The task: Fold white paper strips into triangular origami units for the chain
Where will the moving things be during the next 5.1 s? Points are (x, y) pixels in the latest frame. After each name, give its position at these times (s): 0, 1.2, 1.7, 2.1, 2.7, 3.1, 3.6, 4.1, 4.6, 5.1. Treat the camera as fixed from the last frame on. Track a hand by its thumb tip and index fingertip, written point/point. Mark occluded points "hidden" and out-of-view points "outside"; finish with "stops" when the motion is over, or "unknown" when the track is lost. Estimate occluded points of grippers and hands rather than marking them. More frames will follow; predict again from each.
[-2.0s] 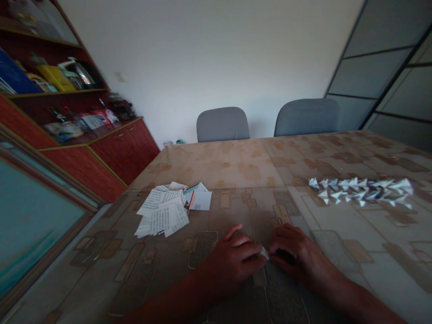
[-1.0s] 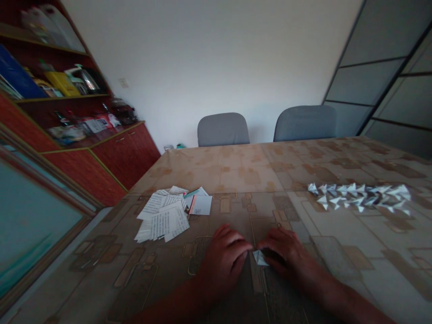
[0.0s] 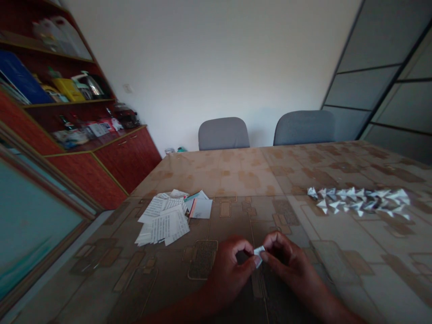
left hand: (257, 258)/(254, 261) (257, 264)/(258, 271) (258, 258)/(259, 266) (261, 258)/(260, 264) (260, 262)/(260, 261) (257, 254)/(256, 257) (259, 255)/(259, 264) (255, 251)/(258, 255) (260, 263)/(259, 268) (262, 268)/(260, 268)
right hand: (262, 253)/(265, 256) (262, 255)/(262, 266) (262, 253)/(264, 261) (263, 255)/(264, 265) (263, 250)/(263, 260) (267, 249)/(267, 252) (266, 252)/(265, 258) (268, 256)/(266, 262) (264, 266)/(268, 273) (266, 264)/(270, 274)

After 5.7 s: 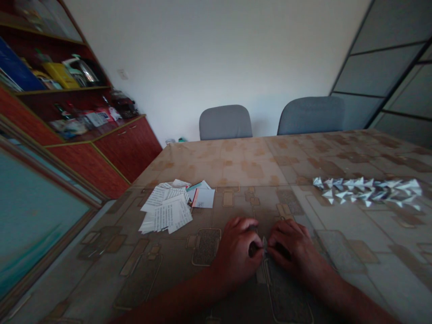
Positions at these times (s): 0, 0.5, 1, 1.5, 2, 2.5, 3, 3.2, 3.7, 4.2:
left hand: (258, 250)/(262, 250) (257, 248)/(260, 249) (264, 248)/(259, 252) (258, 239)/(259, 246) (266, 247)/(265, 255) (266, 247)/(266, 251) (265, 244)/(263, 251) (265, 245)/(263, 252) (258, 244)/(261, 249) (258, 245)/(259, 250)

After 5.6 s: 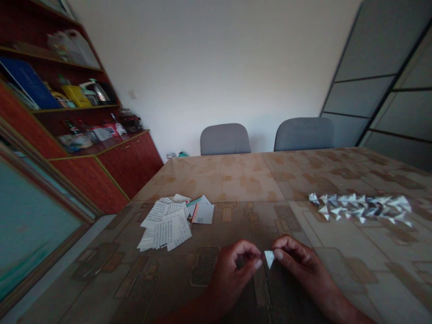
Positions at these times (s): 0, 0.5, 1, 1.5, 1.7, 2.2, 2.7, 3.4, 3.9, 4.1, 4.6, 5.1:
small folded white paper piece: (269, 258) (267, 261) (267, 261) (266, 258) (266, 259) (265, 263) (265, 273) (265, 272) (264, 262) (264, 265) (266, 263) (263, 259)
left hand: (260, 260)/(261, 261) (269, 269)/(265, 267) (266, 271)/(264, 266) (264, 266)/(263, 264) (264, 266)/(259, 264) (260, 266)/(262, 258) (258, 268)/(261, 274) (261, 262)/(260, 270) (258, 258)/(258, 260) (258, 258)/(259, 261) (261, 265)/(259, 262) (262, 263)/(261, 261)
right hand: (274, 248)/(276, 258) (272, 256)/(273, 263) (269, 266)/(268, 261) (270, 265)/(266, 258) (271, 265)/(265, 258) (269, 262)/(270, 272) (267, 266)/(270, 277) (267, 260)/(272, 275) (268, 263)/(265, 260) (268, 261)/(265, 263) (270, 255)/(270, 266) (267, 257)/(267, 267)

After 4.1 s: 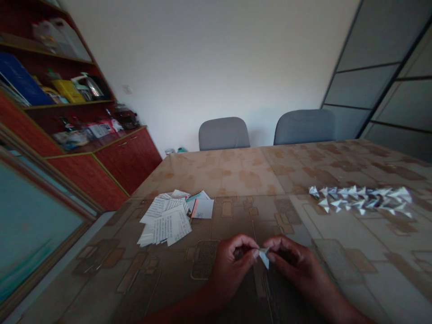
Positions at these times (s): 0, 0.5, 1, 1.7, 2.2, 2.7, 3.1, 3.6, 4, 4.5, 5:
left hand: (258, 251)/(259, 253) (261, 258)/(259, 255) (262, 256)/(261, 254) (262, 255)/(260, 250) (254, 247)/(257, 242) (258, 251)/(255, 257) (261, 254)/(258, 259) (256, 248)/(253, 253) (256, 248)/(254, 254) (259, 246)/(254, 252) (256, 247)/(250, 250)

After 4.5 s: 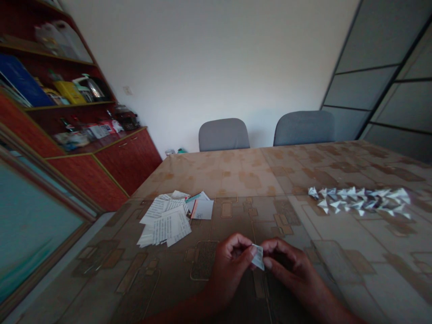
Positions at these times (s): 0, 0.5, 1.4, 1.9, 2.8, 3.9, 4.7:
small folded white paper piece: (257, 257) (259, 256) (260, 265) (259, 268) (265, 270) (261, 257) (267, 262)
left hand: (259, 247)/(253, 253) (255, 248)/(249, 251) (258, 251)/(264, 261) (260, 252)/(265, 266) (264, 263)/(265, 265) (260, 270)/(262, 247) (267, 264)/(271, 255)
right hand: (264, 258)/(261, 260) (264, 254)/(261, 260) (269, 271)/(266, 275) (267, 276)/(265, 279) (271, 262)/(269, 270) (272, 258)/(267, 265) (271, 258)/(269, 261)

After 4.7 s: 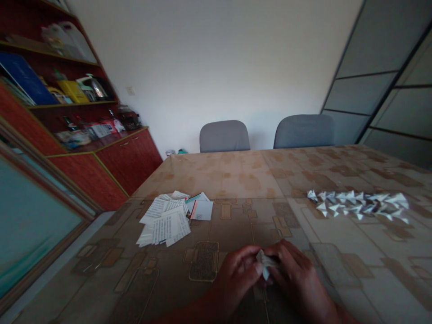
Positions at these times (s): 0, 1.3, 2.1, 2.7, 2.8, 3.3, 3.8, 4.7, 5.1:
small folded white paper piece: (265, 264) (261, 264) (261, 262) (262, 265) (263, 266) (261, 268) (263, 273) (262, 260) (265, 268)
left hand: (265, 266)/(270, 257) (270, 276)/(270, 264) (266, 275)/(267, 253) (265, 268)/(265, 266) (266, 268)/(266, 268) (262, 258)/(267, 259) (259, 261)/(271, 266) (261, 252)/(260, 257) (261, 257)/(267, 264)
right hand: (270, 260)/(268, 263) (277, 271)/(262, 265) (273, 270)/(264, 268) (269, 268)/(266, 268) (270, 267)/(266, 267) (269, 265)/(266, 263) (272, 264)/(264, 264) (272, 253)/(267, 260) (274, 258)/(272, 263)

